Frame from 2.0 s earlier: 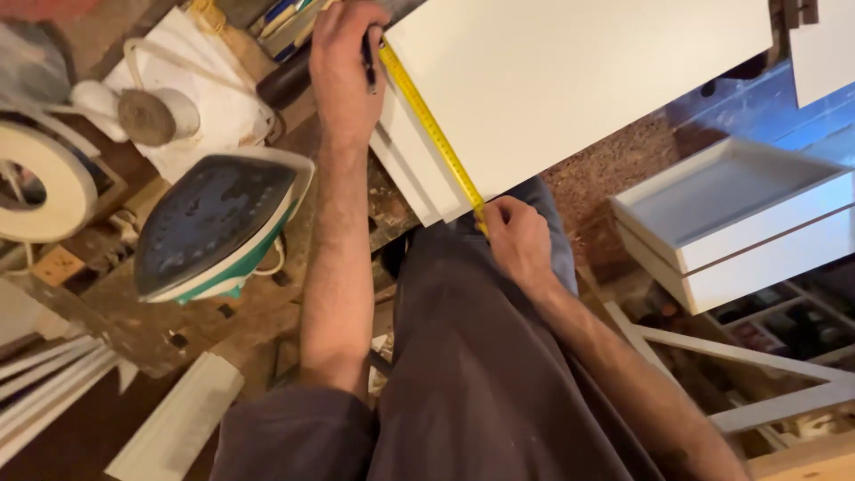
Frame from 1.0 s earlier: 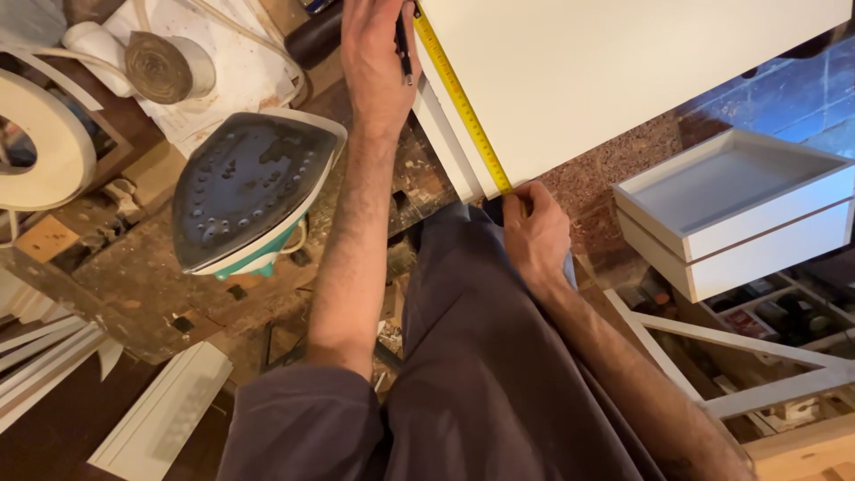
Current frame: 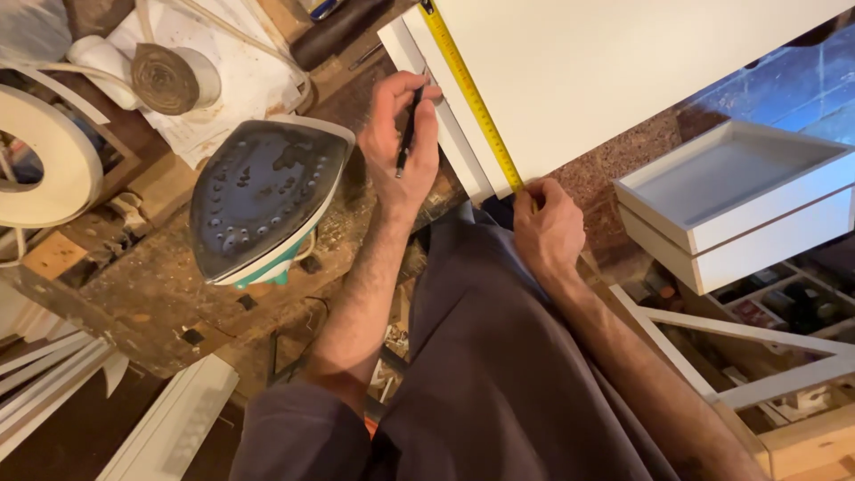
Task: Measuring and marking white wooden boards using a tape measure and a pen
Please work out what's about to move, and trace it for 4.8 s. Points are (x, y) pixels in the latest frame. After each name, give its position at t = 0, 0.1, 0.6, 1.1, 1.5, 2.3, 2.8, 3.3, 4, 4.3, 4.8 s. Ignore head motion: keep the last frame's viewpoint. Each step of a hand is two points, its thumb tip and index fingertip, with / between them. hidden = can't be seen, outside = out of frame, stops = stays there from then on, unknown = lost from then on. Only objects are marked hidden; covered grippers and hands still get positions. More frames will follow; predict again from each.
yellow tape measure: (476, 104) (475, 107) (476, 106) (474, 105) (475, 106) (475, 108) (478, 112) (483, 125) stops
black pen: (409, 128) (415, 129) (413, 128) (412, 124) (410, 127) (410, 124) (419, 162) (458, 195) (457, 191) (458, 192) (452, 195)
left hand: (423, 100)/(425, 84) (428, 99)/(428, 81) (430, 89)/(432, 76) (429, 86)/(431, 74) (429, 89)/(431, 77) (428, 90)/(432, 74) (441, 126)/(448, 120) (481, 170)/(486, 165) stops

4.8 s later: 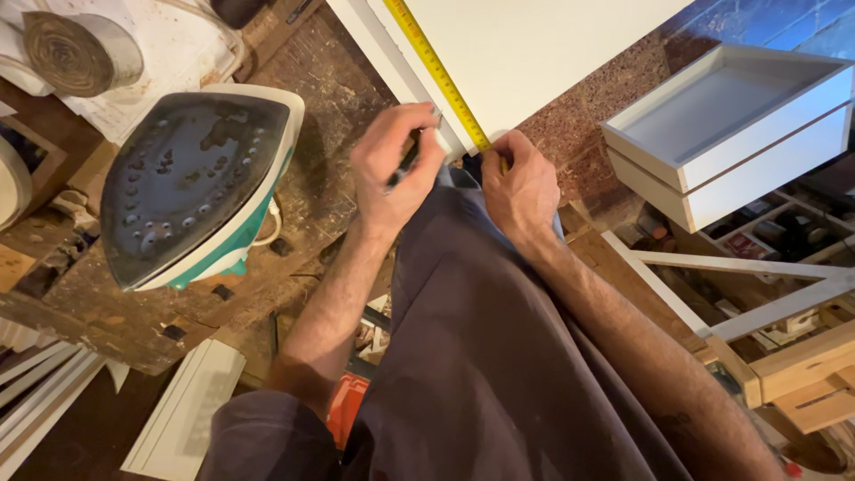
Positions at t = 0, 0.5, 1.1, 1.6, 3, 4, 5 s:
yellow tape measure: (444, 81) (546, 204) (688, 121) outside outside outside outside
black pen: (407, 159) (386, 242) (441, 237) (477, 78) hidden hidden hidden
white wooden board: (521, 45) (521, 45) (521, 45) outside outside outside outside
left hand: (431, 127)/(438, 122) (407, 210)/(424, 184) (449, 192)/(428, 169) (500, 38)/(453, 28) unknown
right hand: (488, 153)/(485, 153) (545, 164)/(538, 166) (671, 67)/(656, 76) outside outside outside outside

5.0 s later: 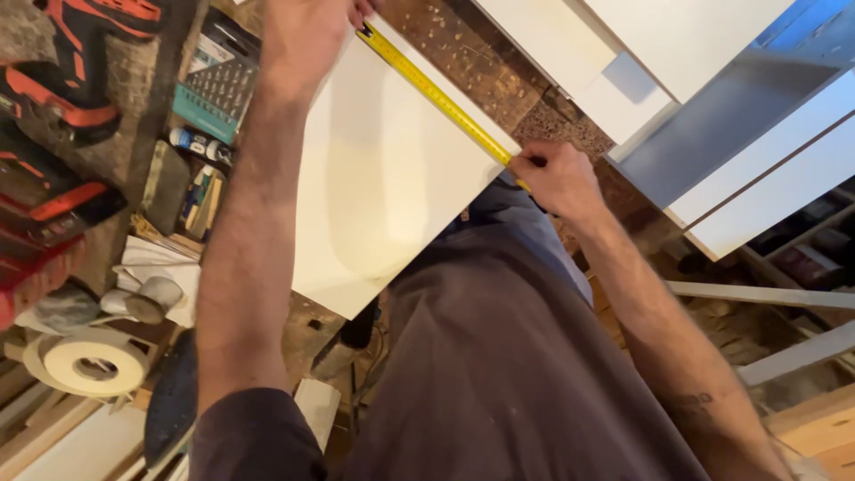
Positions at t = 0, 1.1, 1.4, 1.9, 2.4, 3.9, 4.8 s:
yellow tape measure: (444, 104) (460, 115) (472, 123) (482, 115) (500, 125) (483, 114) (311, 267)
black pen: hidden outside (381, 13) (463, 66) (485, 80) (464, 59) (235, 241)
left hand: outside/(372, 6) (411, 8)/(414, 30) (428, 15)/(431, 36) (509, 71)/(508, 80) (522, 83)/(519, 97) (501, 68)/(503, 83) (228, 235)/(228, 243)
right hand: (517, 161)/(514, 177) (510, 154)/(511, 166) (518, 156)/(512, 164) (532, 148)/(530, 155) (537, 145)/(535, 155) (533, 146)/(531, 153) (367, 298)/(371, 303)

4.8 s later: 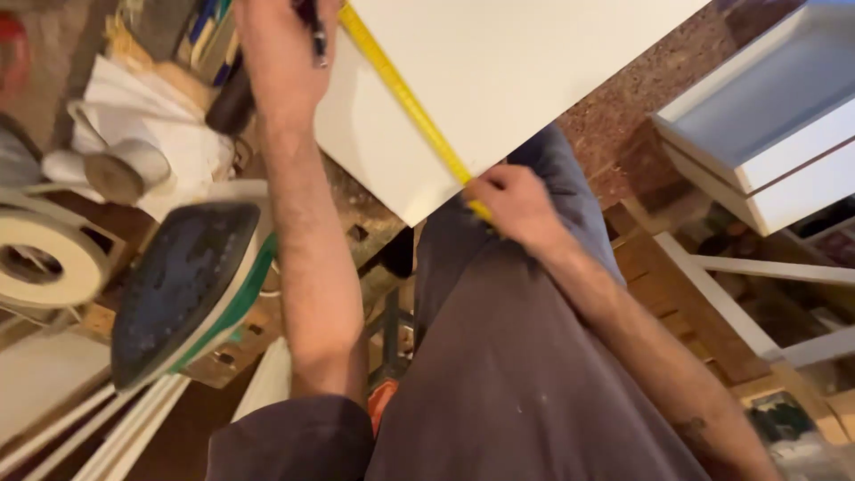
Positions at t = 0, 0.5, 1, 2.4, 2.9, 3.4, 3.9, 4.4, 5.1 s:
yellow tape measure: (414, 114) (404, 210) (390, 179) (476, 181) (481, 179) (400, 190) (380, 181) (384, 180) (405, 175)
black pen: (317, 33) hidden hidden (414, 222) (391, 297) (334, 149) (285, 171) (273, 176) hidden
white wooden board: (488, 73) (488, 73) (488, 73) (443, 164) (422, 188) stops
teal and white clothes iron: (190, 287) (190, 287) (190, 287) (190, 287) (190, 287) (190, 287) (190, 287) (171, 307) (149, 335)
right hand: (474, 184)/(471, 195) (418, 244)/(424, 253) (442, 232)/(446, 240) (510, 225)/(505, 233) (507, 236)/(508, 233) (462, 231)/(465, 232) (445, 240)/(448, 243) (448, 240)/(448, 240) (453, 229)/(457, 228)

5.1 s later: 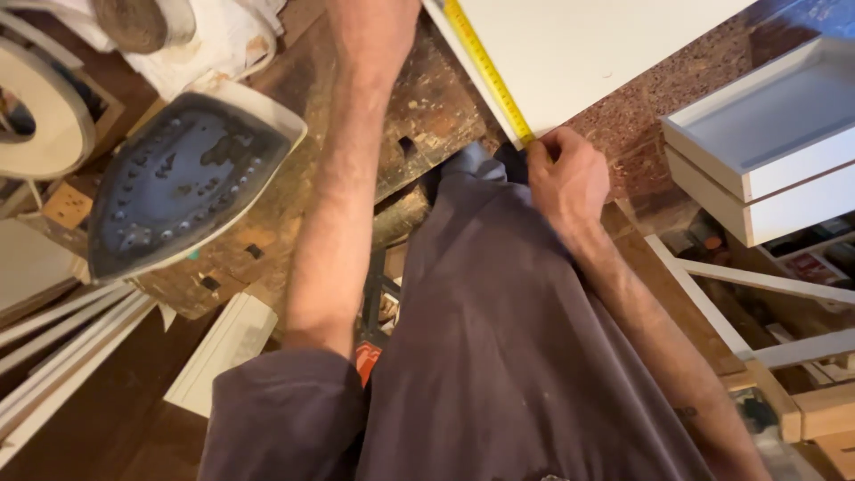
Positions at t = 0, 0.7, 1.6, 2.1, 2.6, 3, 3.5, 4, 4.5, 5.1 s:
yellow tape measure: (492, 76) (494, 83) (501, 89) (504, 89) (507, 108) (506, 115) (503, 113) (495, 103) (580, 169) outside
black pen: hidden hidden hidden hidden (422, 33) (474, 78) (469, 74) (444, 55) (361, 163) outside
left hand: outside (411, 46)/(407, 40) (399, 76)/(398, 81) unknown
right hand: (533, 146)/(534, 148) (535, 151)/(536, 153) (535, 148)/(537, 149) (537, 148)/(540, 149) (538, 148)/(531, 152) (539, 147)/(531, 149) (539, 145)/(531, 152) (538, 149)/(530, 154) (572, 122)/(558, 138) outside

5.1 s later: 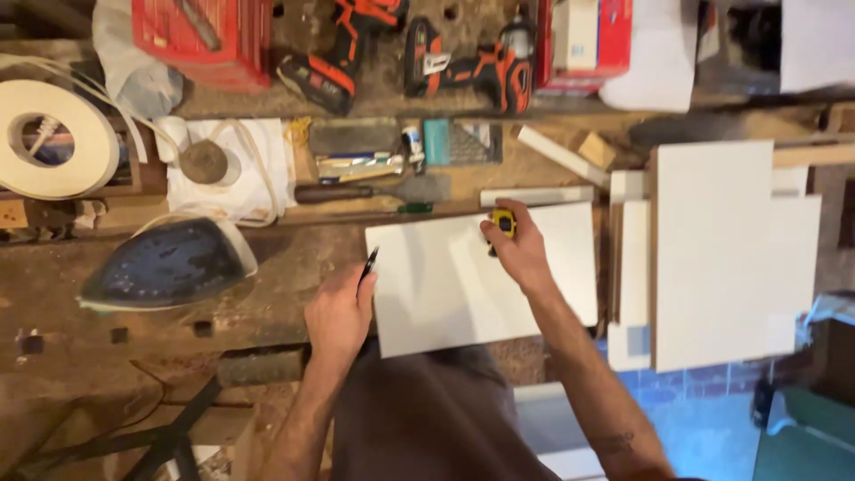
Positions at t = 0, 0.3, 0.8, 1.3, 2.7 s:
yellow tape measure: (501, 224) (538, 95) (530, 160) (540, 160) (540, 160)
black pen: (369, 265) (412, 257) hidden hidden hidden
left hand: (375, 276)/(366, 266) (399, 274)/(400, 246) (445, 211)/(454, 193) (477, 137)/(480, 126) (370, 349)/(350, 320)
right hand: (479, 224)/(494, 204) (524, 105)/(544, 59) (524, 169)/(540, 136) (552, 183)/(564, 148) (556, 350)/(566, 333)

